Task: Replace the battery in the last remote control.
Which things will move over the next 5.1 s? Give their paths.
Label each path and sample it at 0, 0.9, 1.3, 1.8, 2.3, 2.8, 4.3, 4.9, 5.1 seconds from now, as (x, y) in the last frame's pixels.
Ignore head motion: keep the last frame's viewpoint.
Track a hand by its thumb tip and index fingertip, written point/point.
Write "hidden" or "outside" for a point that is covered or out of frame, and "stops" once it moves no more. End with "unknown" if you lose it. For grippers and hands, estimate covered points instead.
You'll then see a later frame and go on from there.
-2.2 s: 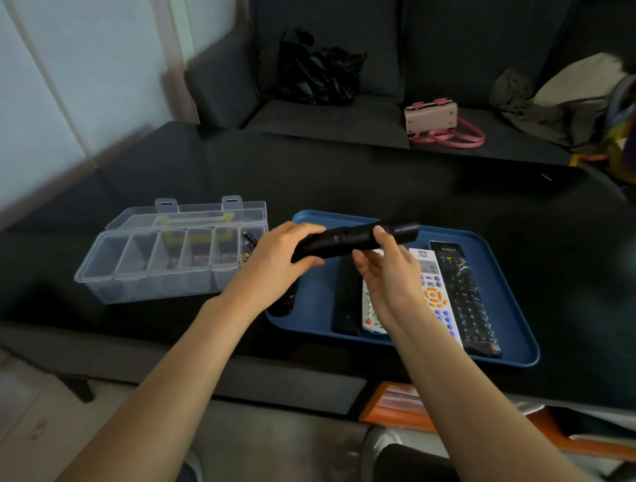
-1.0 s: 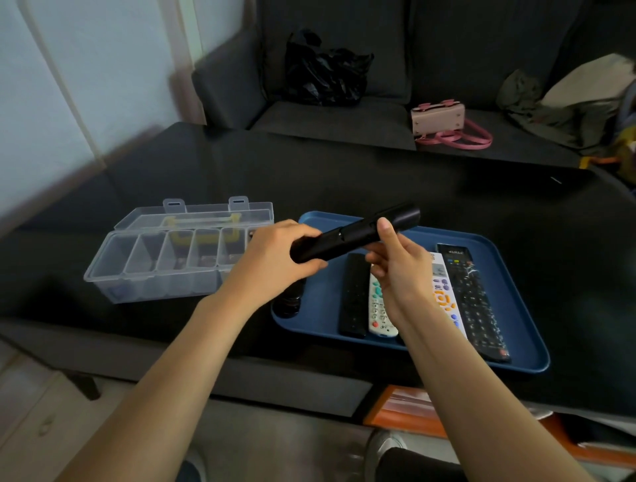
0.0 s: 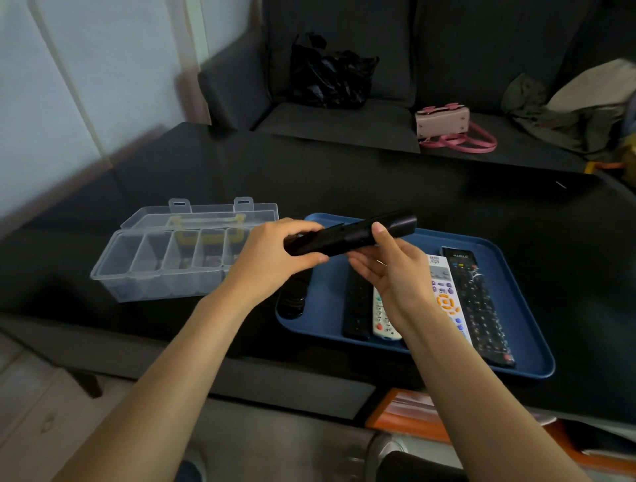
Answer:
slim black remote control: (350, 236) (345, 236) (345, 233) (340, 236) (335, 236) (332, 238) (339, 256) (326, 260) (320, 268)
left hand: (326, 257)/(327, 224) (331, 259)/(327, 234) (333, 261)/(326, 231) (326, 256)/(326, 224) (322, 256)/(320, 221) (328, 258)/(321, 227) (304, 238)/(308, 193) (298, 277)/(313, 259) (292, 282)/(310, 263)
right hand: (373, 224)/(358, 234) (364, 227)/(349, 235) (364, 225)/(348, 233) (369, 219)/(351, 231) (368, 223)/(350, 228) (358, 226)/(336, 231) (348, 261)/(343, 228) (342, 288)/(335, 257) (321, 296)/(321, 271)

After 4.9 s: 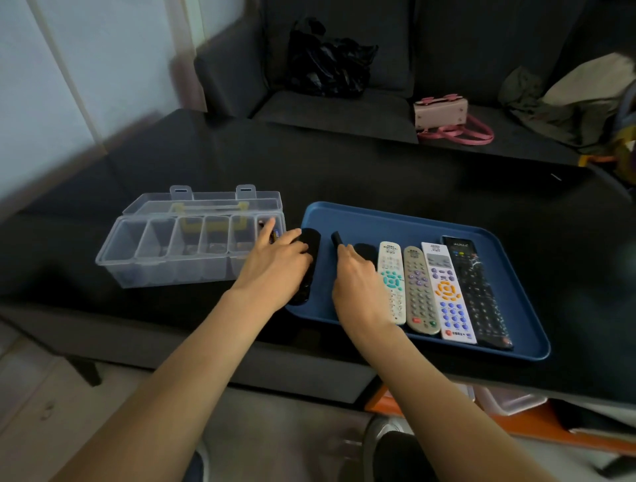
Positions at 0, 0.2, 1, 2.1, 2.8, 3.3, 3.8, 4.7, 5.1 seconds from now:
slim black remote control: (338, 244) (330, 253) (326, 283) stops
rounded black remote control: (307, 265) (307, 265) (261, 273) (248, 211) (257, 215) (269, 207) (278, 201) (253, 229) (254, 247)
black battery cover: hidden hidden hidden (271, 228) (278, 231) (275, 216) (283, 214) (275, 214) (283, 222)
left hand: (304, 264)/(318, 247) (297, 269)/(315, 250) (267, 237)/(263, 212) (288, 223)/(283, 224) (293, 225)/(295, 219) (283, 208)/(278, 207) (266, 203)/(281, 195) (284, 206)/(278, 182) (287, 209)/(280, 193)
right hand: (347, 275)/(339, 245) (326, 283)/(325, 258) (293, 261)/(310, 254) (339, 198)/(328, 215) (329, 211)/(331, 213) (334, 209)/(335, 210) (337, 210)/(344, 201) (299, 237)/(298, 246) (294, 242)/(285, 245)

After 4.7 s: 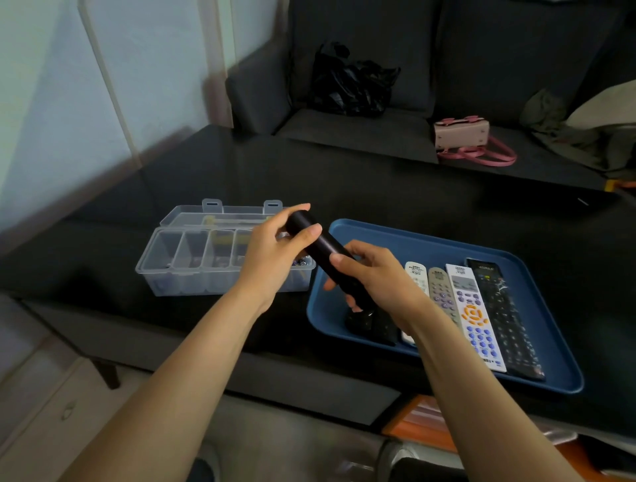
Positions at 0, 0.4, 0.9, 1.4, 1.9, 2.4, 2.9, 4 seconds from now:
rounded black remote control: (333, 258) (335, 272) (337, 273) (330, 261) (324, 254) (371, 253) (363, 263) (332, 266)
black battery cover: (312, 233) (318, 240) (318, 243) (307, 232) (299, 220) (325, 255) (322, 303) (322, 303)
dark blue battery: hidden hidden hidden hidden hidden (369, 216) (356, 225) (320, 246)
black and white battery: hidden hidden hidden hidden hidden (360, 217) (347, 227) (314, 249)
left hand: (317, 224)/(312, 201) (319, 227)/(313, 211) (320, 233)/(310, 216) (314, 220)/(307, 212) (306, 213)/(297, 207) (342, 257)/(332, 250) (318, 255)/(334, 250) (319, 231)/(304, 227)
right hand: (331, 255)/(329, 263) (326, 259)/(316, 262) (340, 248)/(316, 260) (331, 245)/(315, 254) (331, 241)/(317, 251) (367, 239)/(355, 243) (363, 245)/(347, 253) (330, 255)/(320, 267)

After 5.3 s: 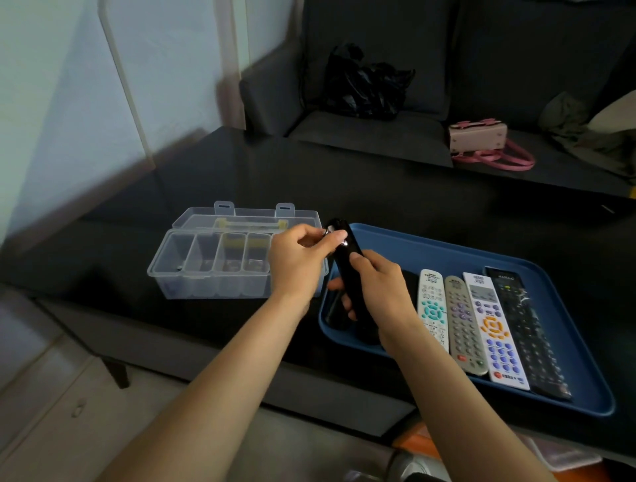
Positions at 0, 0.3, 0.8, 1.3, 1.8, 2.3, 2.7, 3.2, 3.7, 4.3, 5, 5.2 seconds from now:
rounded black remote control: (351, 272) (350, 274) (351, 272) (346, 270) (346, 262) (340, 263) (337, 266) (343, 264) (340, 254) (223, 249) (212, 245) (211, 245)
dark blue battery: (337, 237) hidden hidden hidden (304, 233) (295, 234) hidden hidden hidden hidden hidden hidden
black and white battery: hidden (332, 235) (332, 237) (331, 241) (329, 235) (324, 240) (320, 241) hidden hidden hidden hidden hidden
left hand: (342, 228)/(333, 234) (303, 219)/(316, 216) (335, 244)/(332, 210) (328, 242)/(331, 227) (319, 228)/(318, 226) (311, 225)/(313, 227) (321, 224)/(309, 229) (307, 222)/(302, 222) (301, 234)/(310, 224) (169, 239)/(166, 254) (176, 271)/(171, 268) (181, 262)/(170, 271)
right hand: (351, 253)/(337, 260) (351, 254)/(335, 260) (351, 254)/(336, 262) (350, 253)/(334, 261) (347, 248)/(334, 258) (342, 252)/(330, 261) (338, 254)/(326, 265) (346, 249)/(334, 257) (344, 243)/(332, 254) (226, 231)/(211, 240) (216, 232)/(205, 235) (214, 233)/(205, 235)

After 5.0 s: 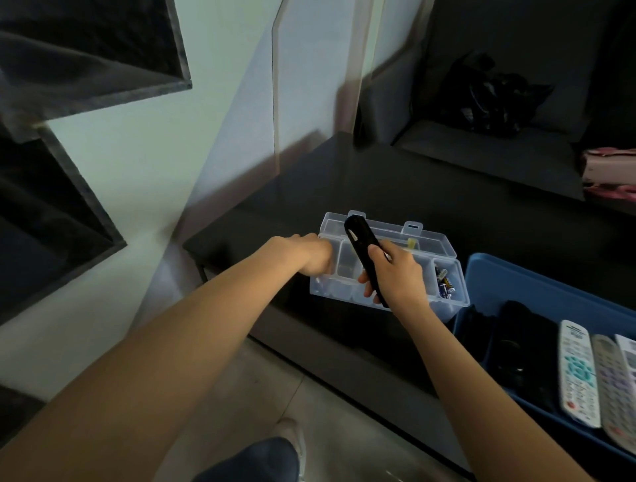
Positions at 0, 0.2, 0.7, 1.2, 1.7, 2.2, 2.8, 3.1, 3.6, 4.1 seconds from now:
rounded black remote control: (368, 258) (367, 258) (362, 256) (363, 254) (428, 280) (476, 298) (498, 299) (491, 298) stops
purple battery: hidden hidden hidden hidden (396, 235) (428, 256) (460, 248) (471, 258) (479, 265) (479, 266)
purple battery: hidden hidden hidden hidden (389, 243) hidden hidden hidden (458, 273) hidden
left hand: (324, 271)/(320, 269) (333, 266)/(325, 272) (326, 275)/(321, 275) (338, 252)/(340, 252) (392, 232)/(404, 231) (445, 234)/(445, 243) (454, 244)/(464, 245) (472, 251)/(463, 249) (492, 270)/(486, 250) (475, 269)/(476, 250)
right hand: (373, 247)/(363, 248) (372, 248)/(363, 248) (367, 247)/(360, 256) (366, 249)/(360, 256) (429, 265)/(416, 273) (480, 282)/(461, 288) (498, 280)/(480, 286) (493, 280)/(476, 287) stops

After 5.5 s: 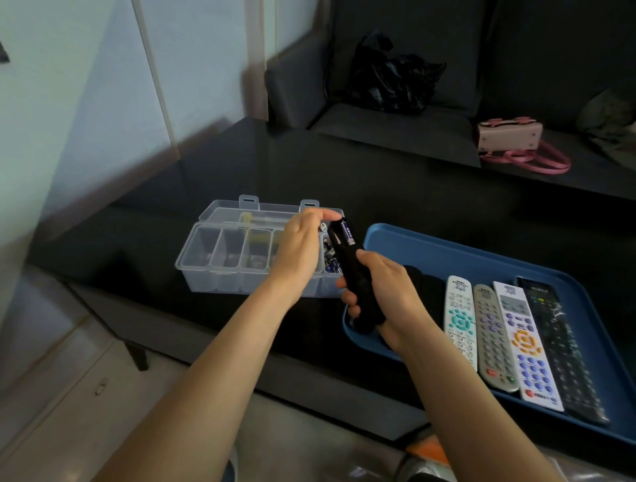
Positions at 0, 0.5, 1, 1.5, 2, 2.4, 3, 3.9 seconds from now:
rounded black remote control: (357, 272) (360, 266) (362, 266) (360, 267) (361, 273) (373, 272) (408, 289) (431, 291)
black battery cover: (360, 325) (360, 325) (360, 325) (360, 325) (360, 325) (360, 325) (360, 325) (400, 254)
purple battery: (347, 232) (352, 227) (354, 227) (349, 229) (351, 235) (367, 228) (403, 244) (434, 249)
purple battery: (323, 229) (332, 217) (339, 226) (334, 225) (341, 234) (360, 229) (396, 244) (425, 250)
left hand: (313, 212)/(342, 217) (328, 208)/(325, 201) (339, 223)/(344, 209) (336, 217)/(328, 194) (345, 228)/(335, 224) (332, 244)/(349, 209) (355, 254)/(387, 222) (382, 252)/(377, 251)
right hand: (355, 251)/(338, 260) (359, 244)/(343, 252) (363, 246)/(348, 254) (359, 248)/(345, 257) (361, 255)/(346, 263) (373, 245)/(357, 258) (405, 247)/(391, 273) (430, 278)/(421, 274)

